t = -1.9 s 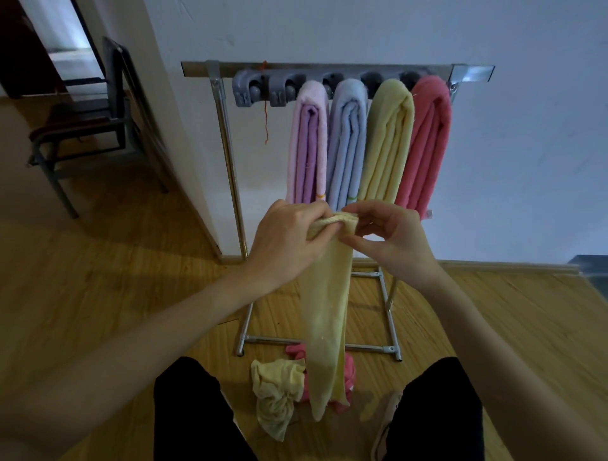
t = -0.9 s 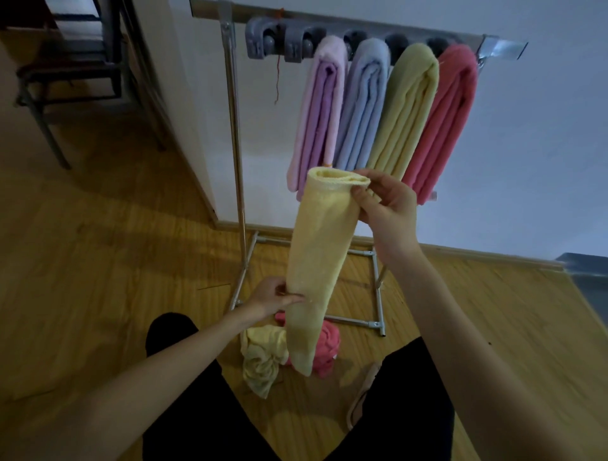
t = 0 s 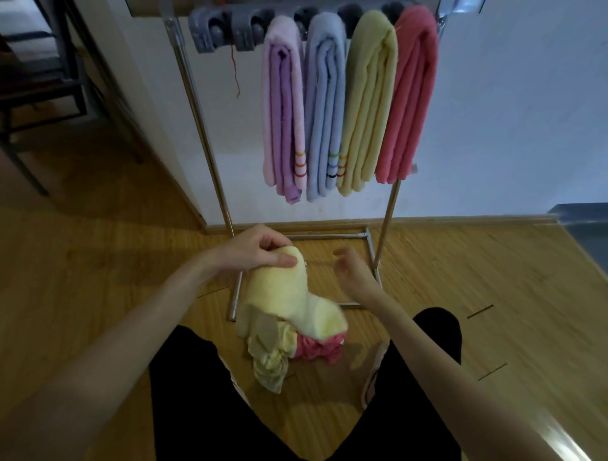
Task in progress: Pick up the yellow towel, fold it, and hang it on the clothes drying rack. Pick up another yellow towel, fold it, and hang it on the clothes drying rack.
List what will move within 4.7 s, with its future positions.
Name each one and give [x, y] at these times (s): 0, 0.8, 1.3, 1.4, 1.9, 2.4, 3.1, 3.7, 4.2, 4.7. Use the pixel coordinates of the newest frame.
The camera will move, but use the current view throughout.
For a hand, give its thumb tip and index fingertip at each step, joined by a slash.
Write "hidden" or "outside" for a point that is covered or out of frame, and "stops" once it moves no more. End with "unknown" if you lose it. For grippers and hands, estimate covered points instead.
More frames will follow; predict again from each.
yellow towel: [283, 290] [284, 264] [256, 177] [250, 157] [224, 21] [224, 107] [246, 116] [255, 117] [258, 181] [258, 181]
left hand: [300, 261]/[300, 263] [262, 258]/[263, 255] [214, 145]/[229, 166] [214, 134]/[229, 142] [175, 26]/[194, 3] [202, 25]/[213, 12] [231, 85]/[236, 47] [253, 171]/[248, 170] [252, 252]/[255, 249] [263, 334]/[268, 332]
right hand: [337, 269]/[336, 256] [318, 241]/[328, 242] [295, 162]/[277, 172] [288, 141]/[262, 152] [242, 53]/[239, 21] [245, 74]/[249, 9] [267, 109]/[258, 66] [269, 154]/[272, 156] [283, 252]/[280, 237] [291, 337]/[294, 325]

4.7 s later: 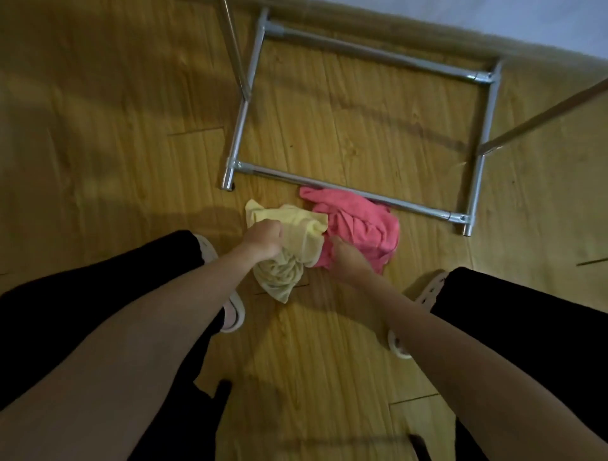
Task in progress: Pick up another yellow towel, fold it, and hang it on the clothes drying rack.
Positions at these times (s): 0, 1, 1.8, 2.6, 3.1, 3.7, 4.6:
yellow towel: [286, 245] [284, 244] [291, 246] [403, 425] outside [401, 450] hidden
left hand: [274, 243]/[282, 240] [275, 237]/[260, 232] [274, 251]/[278, 236] unknown
right hand: [318, 260]/[326, 237] [314, 257]/[313, 260] [324, 275]/[325, 274] outside unknown

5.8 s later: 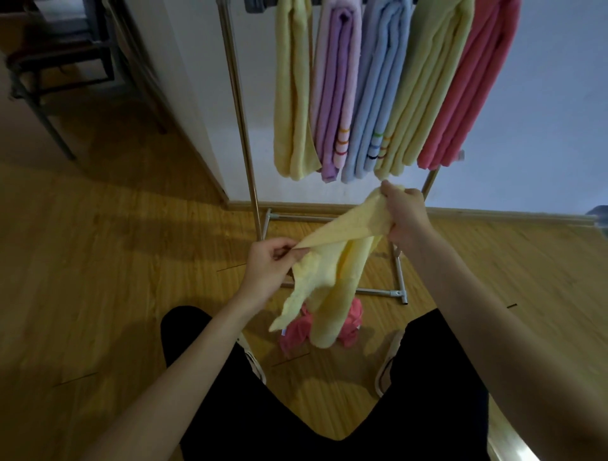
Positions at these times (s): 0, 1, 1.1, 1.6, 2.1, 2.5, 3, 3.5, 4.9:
yellow towel: [334, 264] [307, 283] [307, 280] [306, 268] [309, 281] [313, 276] [333, 285] [344, 258] [350, 302]
left hand: [306, 249]/[309, 246] [279, 215]/[284, 211] [277, 211]/[281, 210] [280, 203]/[282, 204] [289, 209]/[293, 211] [278, 216]/[282, 215] [281, 241]/[279, 238] [307, 175]/[303, 185] [350, 276]/[353, 273]
right hand: [383, 180]/[389, 188] [347, 265]/[344, 251] [352, 255]/[345, 251] [328, 277]/[317, 274] [297, 257]/[315, 258] [346, 250]/[344, 245] [364, 244]/[359, 240] [413, 198]/[409, 193] [365, 215]/[359, 210]

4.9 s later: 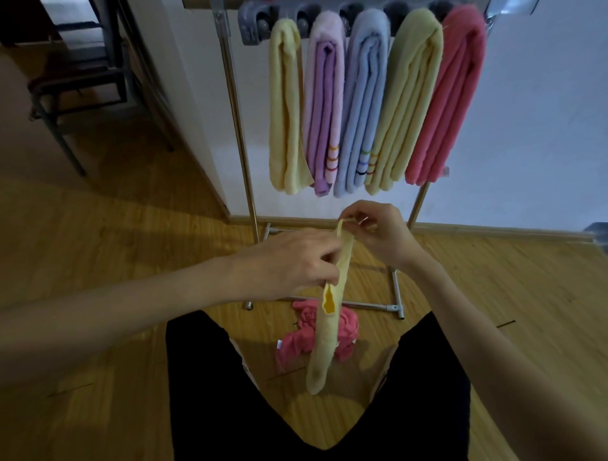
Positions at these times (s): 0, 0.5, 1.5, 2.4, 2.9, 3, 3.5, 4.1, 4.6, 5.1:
yellow towel: [329, 306] [320, 301] [317, 294] [326, 254] [332, 281] [325, 291] [297, 302] [308, 271] [296, 175] [279, 15]
left hand: [328, 280]/[330, 277] [332, 248]/[321, 249] [331, 220]/[319, 225] [315, 284]/[312, 274] [305, 274]/[307, 273] [309, 271]/[307, 274] [325, 266]/[322, 270] [303, 256]/[295, 260] [257, 150]/[263, 159] [244, 26]/[261, 0]
right hand: [346, 224]/[341, 220] [337, 227]/[335, 222] [339, 236]/[333, 217] [350, 191]/[348, 177] [416, 251]/[421, 242] [401, 275]/[407, 268] [337, 280]/[312, 261] [341, 247]/[346, 250] [339, 162]/[320, 157] [305, 19]/[295, 8]

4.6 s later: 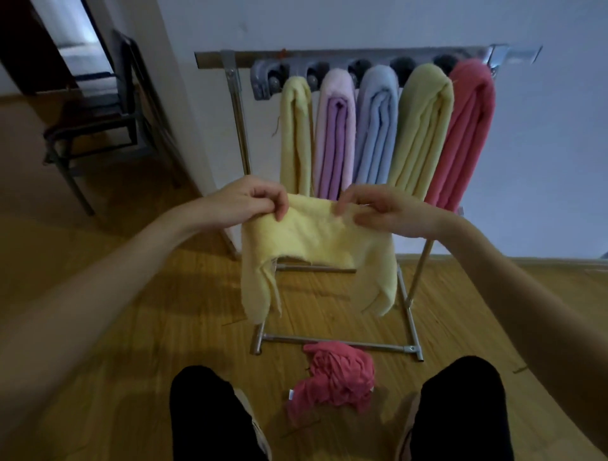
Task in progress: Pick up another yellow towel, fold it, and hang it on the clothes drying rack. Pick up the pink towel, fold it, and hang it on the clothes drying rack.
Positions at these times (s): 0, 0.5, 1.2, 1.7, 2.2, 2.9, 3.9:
yellow towel: [315, 233] [284, 63] [282, 51] [291, 89] [301, 111] [318, 165] [305, 190]
left hand: [274, 209]/[282, 220] [260, 91]/[277, 67] [269, 88]/[279, 70] [278, 138]/[278, 101] [252, 166]/[245, 163] [306, 199]/[288, 185] [291, 207]/[281, 201]
right hand: [358, 217]/[339, 213] [320, 83]/[310, 73] [299, 105]/[300, 84] [313, 138]/[307, 110] [319, 178]/[321, 175] [334, 185]/[336, 184] [315, 220]/[312, 211]

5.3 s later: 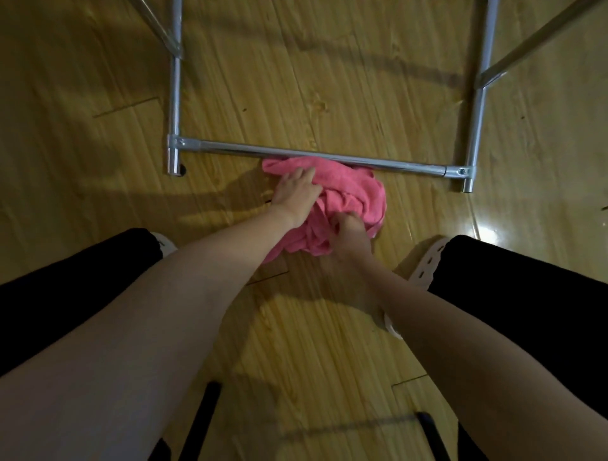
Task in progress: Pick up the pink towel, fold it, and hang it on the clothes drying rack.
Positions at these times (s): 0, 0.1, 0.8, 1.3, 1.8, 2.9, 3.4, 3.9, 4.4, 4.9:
pink towel: [334, 202] [334, 202] outside hidden hidden hidden hidden hidden hidden hidden
left hand: [312, 191]/[316, 187] [309, 199]/[310, 189] [268, 274]/[270, 277] outside unknown
right hand: [323, 221]/[331, 233] [323, 224]/[334, 234] [412, 306]/[410, 304] unknown

